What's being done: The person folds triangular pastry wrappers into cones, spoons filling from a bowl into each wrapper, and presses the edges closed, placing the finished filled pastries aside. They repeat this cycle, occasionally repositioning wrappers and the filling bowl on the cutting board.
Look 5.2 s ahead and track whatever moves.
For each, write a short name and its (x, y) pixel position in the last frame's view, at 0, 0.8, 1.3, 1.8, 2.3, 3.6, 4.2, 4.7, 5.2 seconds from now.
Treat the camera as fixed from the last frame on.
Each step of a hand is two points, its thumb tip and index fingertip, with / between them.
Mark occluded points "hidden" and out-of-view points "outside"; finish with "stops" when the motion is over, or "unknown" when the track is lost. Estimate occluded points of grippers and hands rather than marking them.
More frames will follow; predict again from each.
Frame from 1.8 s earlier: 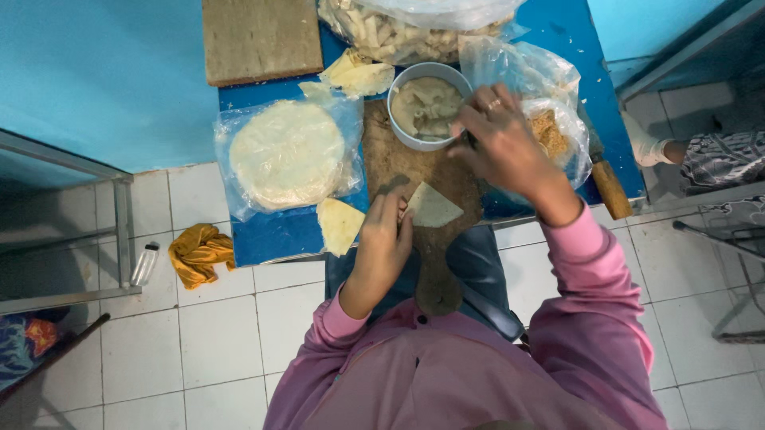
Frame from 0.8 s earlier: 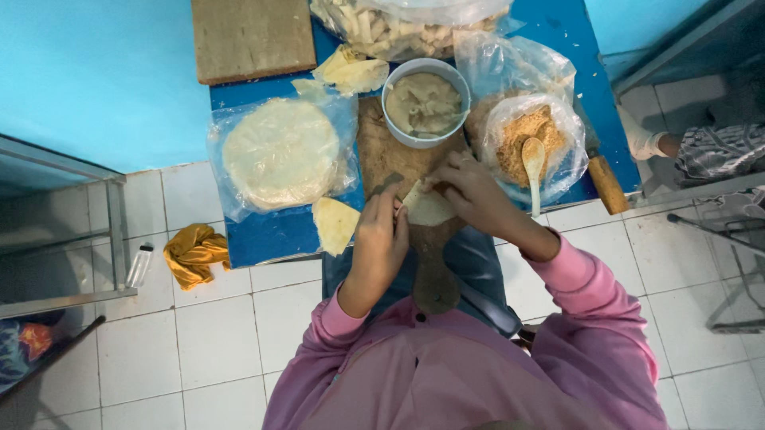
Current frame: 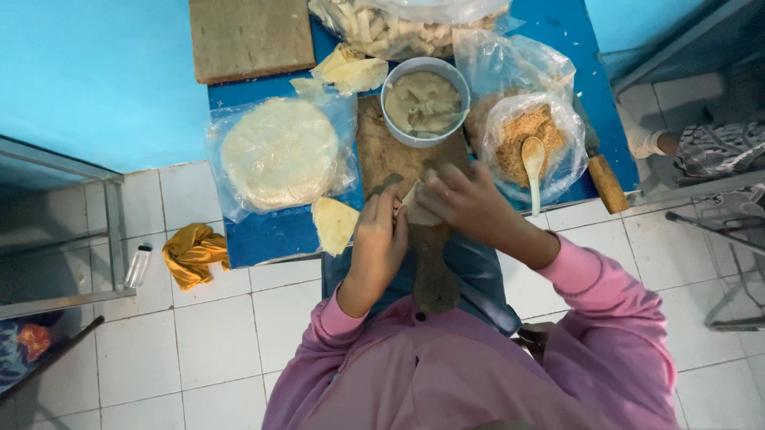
pale plastic spoon: (533, 165) (533, 165) (533, 165) (547, 162) (547, 164) (476, 196) (538, 167) stops
left hand: (403, 210)/(399, 184) (403, 212)/(399, 187) (408, 207)/(406, 184) (407, 206)/(406, 186) (407, 208)/(405, 184) (413, 209)/(412, 188) (416, 219)/(421, 207) stops
right hand: (441, 206)/(421, 188) (455, 202)/(428, 182) (524, 197)/(553, 174) (562, 175)/(583, 159) (567, 165)/(589, 146) (510, 206)/(537, 189) (472, 209)/(494, 191) (444, 215)/(465, 178) (433, 232)/(440, 193)

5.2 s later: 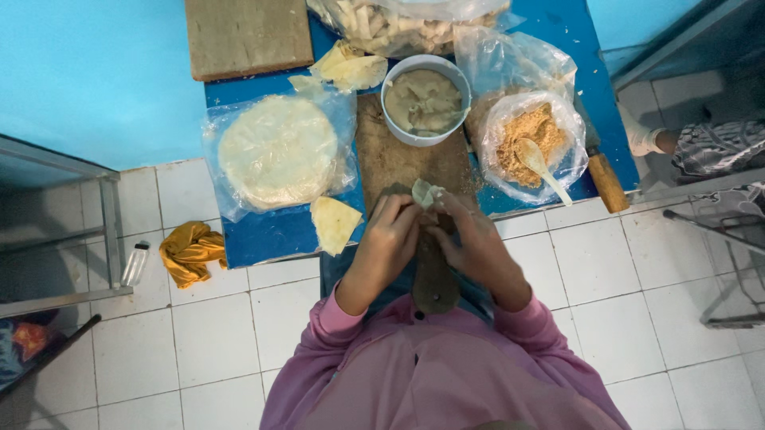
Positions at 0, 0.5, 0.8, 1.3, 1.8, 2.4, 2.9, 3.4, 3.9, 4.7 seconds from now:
triangular pastry wrapper: (424, 197) (421, 193) (420, 193) (419, 191) (419, 189) (413, 182) (449, 178) hidden hidden hidden
triangular pastry wrapper: (335, 222) (335, 222) (335, 222) (335, 222) (335, 222) (335, 222) (340, 216) (338, 210) (335, 215) (410, 208)
left hand: (414, 223)/(420, 207) (414, 221)/(421, 206) (411, 214)/(417, 205) (412, 217)/(419, 205) (409, 208)/(415, 195) (397, 193)/(402, 173) (355, 230)/(336, 217) (354, 222)/(350, 219) (305, 211)/(305, 207) (391, 204)/(380, 178)
right hand: (432, 231)/(439, 192) (432, 220)/(432, 175) (432, 209)/(432, 173) (432, 212)/(426, 186) (431, 206)/(425, 174) (440, 198)/(423, 168) (466, 184)/(425, 142) (411, 151)/(401, 107) (366, 232)/(341, 215) (417, 206)/(422, 146)

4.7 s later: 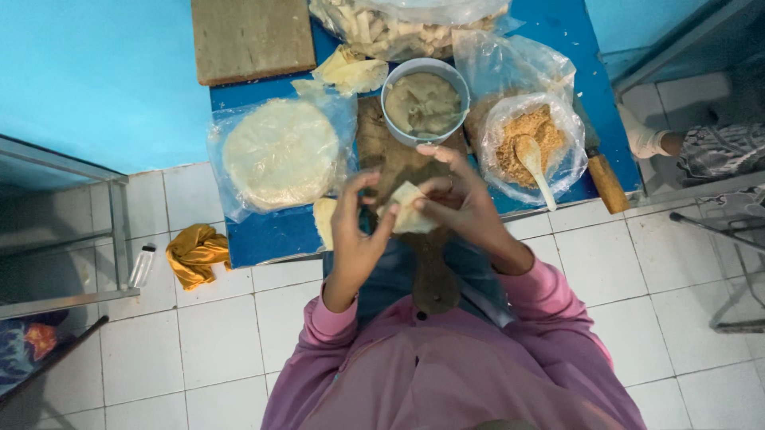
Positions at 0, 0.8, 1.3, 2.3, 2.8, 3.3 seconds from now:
pale plastic spoon: (533, 165) (533, 165) (533, 165) (533, 165) (555, 158) (539, 161)
left hand: (392, 205)/(381, 180) (402, 216)/(395, 188) (394, 214)/(390, 190) stops
right hand: (418, 207)/(423, 149) (465, 137)/(458, 125) (420, 219)/(403, 190) (538, 191)/(562, 175) (573, 167)/(598, 142) (574, 169)/(604, 145)

